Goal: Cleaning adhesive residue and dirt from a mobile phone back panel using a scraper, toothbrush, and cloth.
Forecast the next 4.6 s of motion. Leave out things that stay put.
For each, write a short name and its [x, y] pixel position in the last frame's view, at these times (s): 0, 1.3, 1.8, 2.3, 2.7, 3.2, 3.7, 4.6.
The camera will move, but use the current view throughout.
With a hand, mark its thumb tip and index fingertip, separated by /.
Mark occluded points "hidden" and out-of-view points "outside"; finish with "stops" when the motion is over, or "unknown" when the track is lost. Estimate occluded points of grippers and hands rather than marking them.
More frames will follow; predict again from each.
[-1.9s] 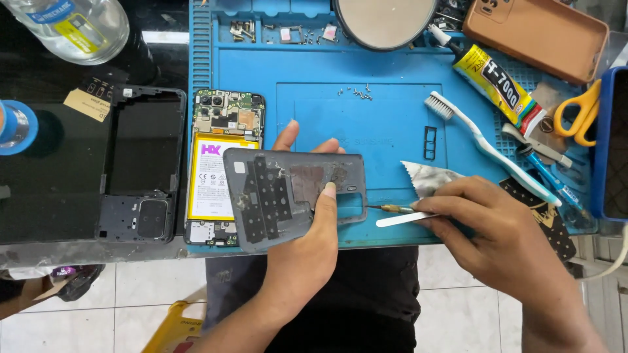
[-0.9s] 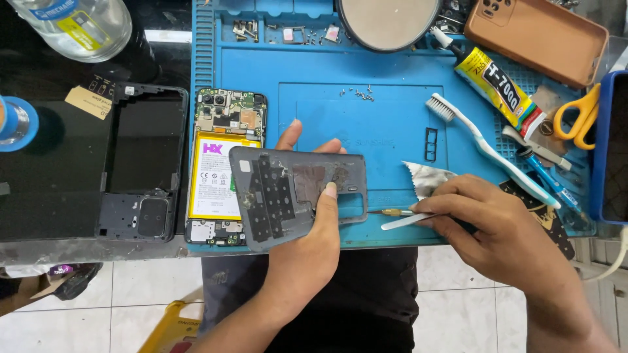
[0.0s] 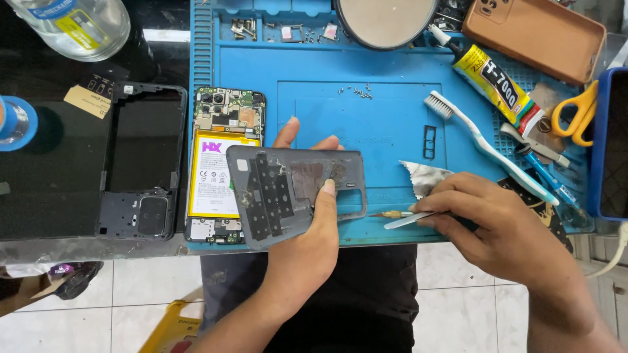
brass-tipped scraper knife: [412, 214] [411, 207] [412, 208] [413, 211] [413, 218] [417, 215] [417, 217] [423, 223]

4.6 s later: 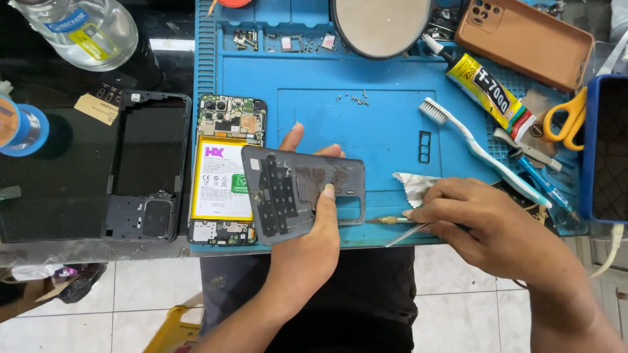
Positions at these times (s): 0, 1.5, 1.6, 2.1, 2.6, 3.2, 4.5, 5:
gray phone back panel: [301, 195] [300, 207] [295, 205] [308, 209] [333, 214] [356, 229] [340, 251] [338, 249]
small white cleaning cloth: [420, 188] [420, 188] [420, 188] [420, 188] [416, 175] [438, 150] [417, 178] [384, 176]
brass-tipped scraper knife: [409, 220] [567, 214] [599, 226] [484, 255] stops
silver metal tweezers: [417, 229] [469, 177] [479, 170] [508, 142] [526, 149] stops
left hand: [329, 185]/[301, 129] [342, 204]/[287, 133] [336, 203]/[297, 134] [220, 178]/[350, 140] [257, 162]/[379, 151] [278, 173]/[407, 207] [355, 233]/[333, 156] [355, 229]/[327, 176]
right hand: [429, 224]/[410, 221] [467, 188]/[474, 172] [484, 184]/[490, 158] [519, 158]/[514, 137] [441, 200]/[424, 179] [452, 170]/[455, 162] [421, 188]/[419, 171] [408, 203]/[369, 186]

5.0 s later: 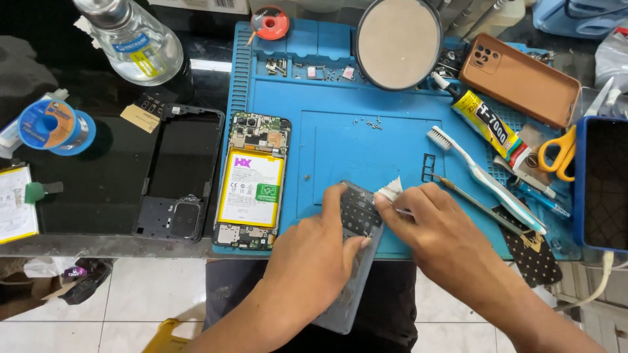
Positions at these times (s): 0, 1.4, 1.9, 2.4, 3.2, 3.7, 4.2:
small white cleaning cloth: [391, 193] [362, 187] [383, 201] [387, 203] [379, 200] [397, 206] [390, 204]
right hand: [415, 218]/[380, 201] [369, 184]/[372, 190] [380, 192]/[383, 201] [382, 193]/[388, 202] [377, 191]/[380, 197] [391, 199]/[396, 206] [386, 194]/[394, 204]

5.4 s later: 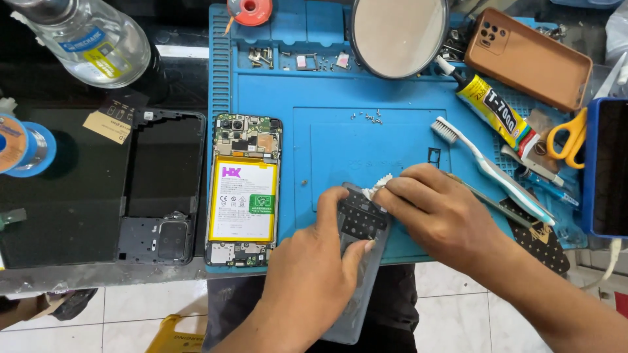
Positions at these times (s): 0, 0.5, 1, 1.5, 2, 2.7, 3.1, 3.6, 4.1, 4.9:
gray phone back panel: [355, 264] [356, 264] [355, 266] [354, 265] [356, 264] [354, 265] [356, 265] [355, 290] stops
small white cleaning cloth: [379, 187] [392, 191] [378, 182] [403, 207] [405, 179] [390, 189] [393, 173] outside outside outside
left hand: [368, 243]/[343, 195] [369, 242]/[343, 196] [368, 244]/[343, 195] [369, 242]/[344, 196] [369, 242]/[344, 195] [370, 243]/[343, 196] [371, 243]/[343, 197] [362, 238]/[337, 231] [363, 240]/[340, 226] [365, 242]/[342, 225]
right hand: [387, 203]/[380, 196] [398, 209]/[390, 202] [381, 194]/[376, 193] [413, 220]/[396, 220] [420, 184]/[415, 179] [427, 226]/[390, 202] [407, 178]/[401, 158] [56, 2]/[64, 34] [99, 25]/outside [86, 1]/outside

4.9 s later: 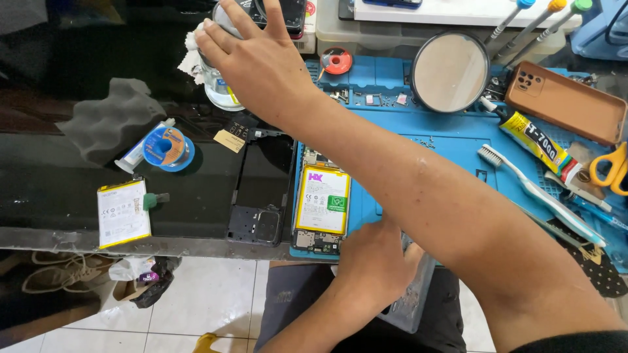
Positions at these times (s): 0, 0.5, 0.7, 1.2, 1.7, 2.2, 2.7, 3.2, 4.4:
gray phone back panel: [412, 279] [412, 261] [410, 262] [409, 259] [409, 262] [408, 259] stops
small white cleaning cloth: [196, 39] [377, 136] [429, 199] [440, 207] [428, 192] [455, 215] [446, 219] [458, 224] [438, 203]
left hand: [421, 237]/[399, 226] [424, 243]/[396, 200] [424, 238]/[396, 195] stops
right hand: [237, 56]/[200, 31] [383, 113]/[361, 110] [443, 222]/[423, 202] [436, 275]/[430, 211] [418, 254]/[408, 191] [448, 282]/[444, 218] [421, 270]/[440, 215] [431, 286]/[446, 225] [442, 205]/[436, 203]

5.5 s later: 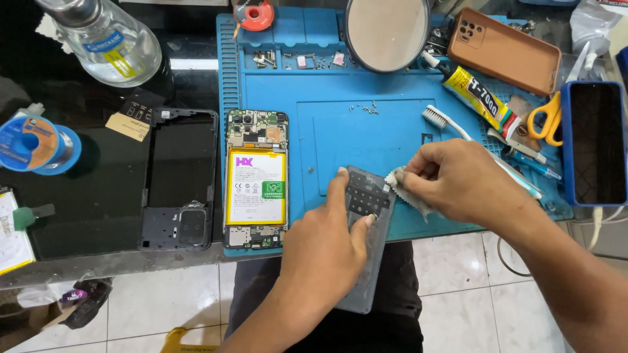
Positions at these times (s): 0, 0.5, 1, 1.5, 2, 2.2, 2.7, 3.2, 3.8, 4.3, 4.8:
small white cleaning cloth: [405, 190] [381, 186] [427, 199] [421, 195] stops
silver metal tweezers: [515, 145] [515, 145] [515, 145] [515, 145] [515, 145] [522, 144] [543, 153] [460, 205] [454, 201] stops
right hand: [404, 178]/[412, 191] [376, 171]/[387, 182] [420, 197]/[415, 199] [463, 175]/[460, 150] [515, 169]/[511, 152] [549, 161]/[547, 149] [561, 177]/[551, 149] [411, 193]/[431, 197] [406, 193]/[428, 196] stops

